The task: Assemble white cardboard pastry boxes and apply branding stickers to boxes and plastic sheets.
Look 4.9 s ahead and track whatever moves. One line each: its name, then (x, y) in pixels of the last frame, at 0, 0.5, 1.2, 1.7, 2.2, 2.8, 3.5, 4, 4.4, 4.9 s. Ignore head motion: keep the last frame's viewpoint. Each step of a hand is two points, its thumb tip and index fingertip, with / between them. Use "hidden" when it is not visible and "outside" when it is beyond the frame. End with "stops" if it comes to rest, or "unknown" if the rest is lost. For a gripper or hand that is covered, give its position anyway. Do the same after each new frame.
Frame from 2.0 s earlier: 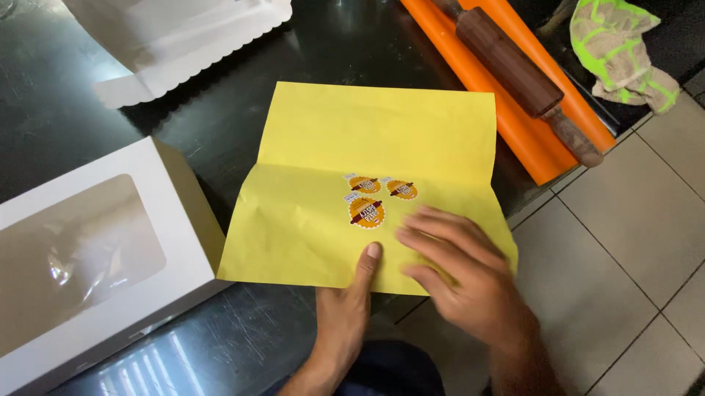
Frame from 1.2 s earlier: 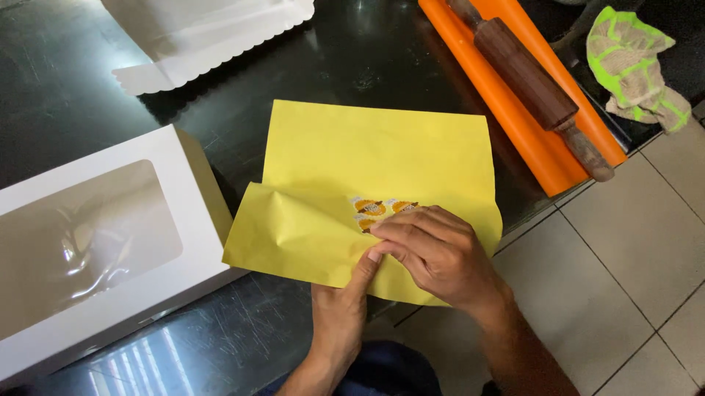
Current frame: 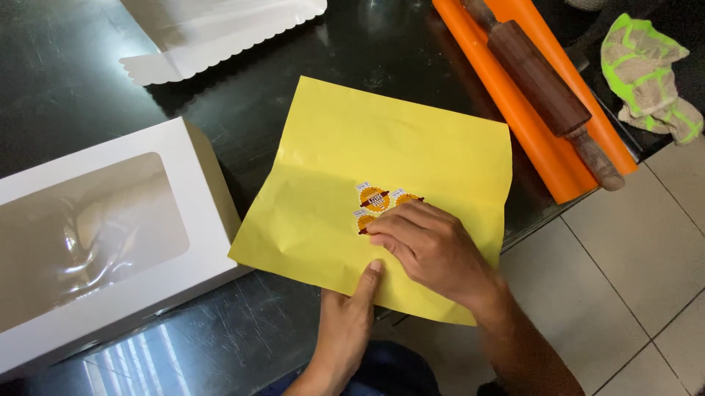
yellow sticker backing sheet: (380, 196) (379, 198) (370, 200) (363, 167) stops
round orange logo sticker: (367, 223) (365, 224) (423, 274) (478, 324) (283, 366) (121, 394) (180, 309) (159, 344) (159, 351) (154, 349)
left hand: (371, 265)/(372, 258) (373, 267)/(370, 256) (363, 261)/(377, 263) (419, 292)/(443, 302) (253, 391)/(266, 386) outside outside/(85, 390) (111, 367)/(98, 359) (117, 368)/(101, 375) (127, 367)/(109, 378)
right hand: (376, 239)/(376, 229) (379, 230)/(378, 222) (439, 171)/(440, 157) (496, 295)/(464, 229) (375, 332)/(373, 296) (162, 393)/(165, 388) (206, 297)/(206, 304) (206, 326)/(211, 332) (205, 335)/(214, 338) (184, 335)/(194, 338)

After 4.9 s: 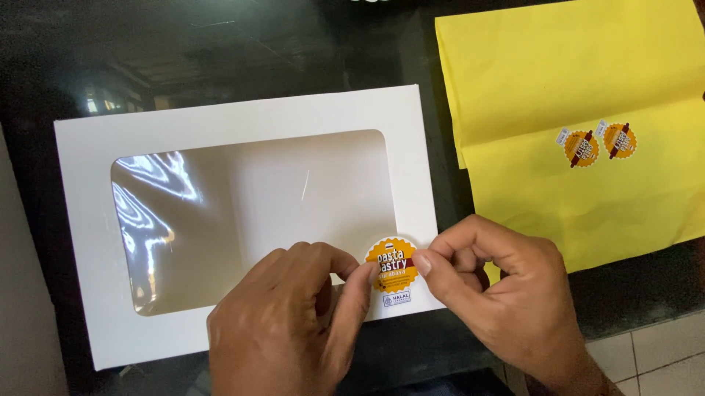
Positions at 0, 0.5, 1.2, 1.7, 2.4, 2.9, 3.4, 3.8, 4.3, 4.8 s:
round orange logo sticker: (392, 264) (389, 263) (388, 262) (388, 260) (386, 257) (378, 251) (378, 255) (374, 252) stops
left hand: (366, 276)/(344, 281) (367, 277)/(343, 282) (367, 275)/(343, 279) (369, 271)/(343, 279) (367, 270)/(341, 275) (357, 258)/(334, 268) (358, 259)/(336, 263) (353, 255)/(333, 259) (353, 246)/(332, 257) (321, 277)/(272, 223)
right hand: (424, 258)/(435, 265) (418, 259)/(432, 265) (416, 261)/(432, 270) (413, 261)/(435, 270) (412, 258)/(446, 258) (423, 295)/(397, 255) (409, 293)/(380, 253) (414, 302)/(386, 264) (399, 303)/(373, 263) (398, 295)/(374, 254)

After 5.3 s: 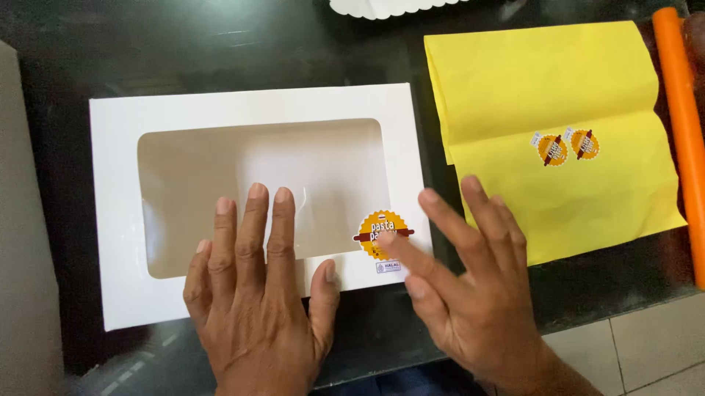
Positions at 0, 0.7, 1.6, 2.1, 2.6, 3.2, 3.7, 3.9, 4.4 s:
left hand: (327, 264)/(281, 197) (322, 263)/(279, 196) (322, 259)/(280, 192) (321, 256)/(280, 192) (319, 257)/(277, 191) (322, 252)/(281, 189) (323, 250)/(284, 186) (321, 251)/(281, 187) (175, 326)/(70, 289)
right hand: (410, 268)/(385, 232) (382, 254)/(359, 219) (397, 285)/(374, 245) (379, 255)/(361, 215) (420, 265)/(404, 223) (399, 245)/(385, 201) (372, 271)/(354, 231) (390, 290)/(369, 249) (417, 286)/(454, 225)

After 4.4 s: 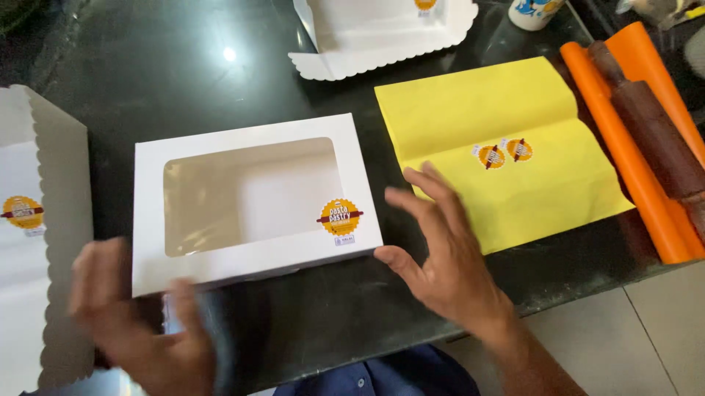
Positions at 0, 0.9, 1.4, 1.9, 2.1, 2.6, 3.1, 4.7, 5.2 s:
round orange logo sticker: (339, 217) (370, 201) (386, 197) (377, 190) (371, 194) (372, 192) (374, 212) hidden outside
white pastry box with window: (253, 200) (253, 216) (270, 208) (285, 215) (279, 217) (280, 208) (274, 216) outside outside
left hand: (194, 280)/(137, 242) (211, 328)/(111, 309) (210, 325)/(138, 305) (257, 308)/(151, 280) (252, 303)/(140, 281) (250, 293)/(181, 268) (234, 293)/(179, 272) unknown
right hand: (370, 255)/(382, 201) (364, 269)/(356, 220) (356, 265)/(313, 238) (362, 256)/(320, 228) (353, 267)/(312, 241) (344, 271)/(299, 252) (380, 275)/(365, 223) outside (272, 21)/outside

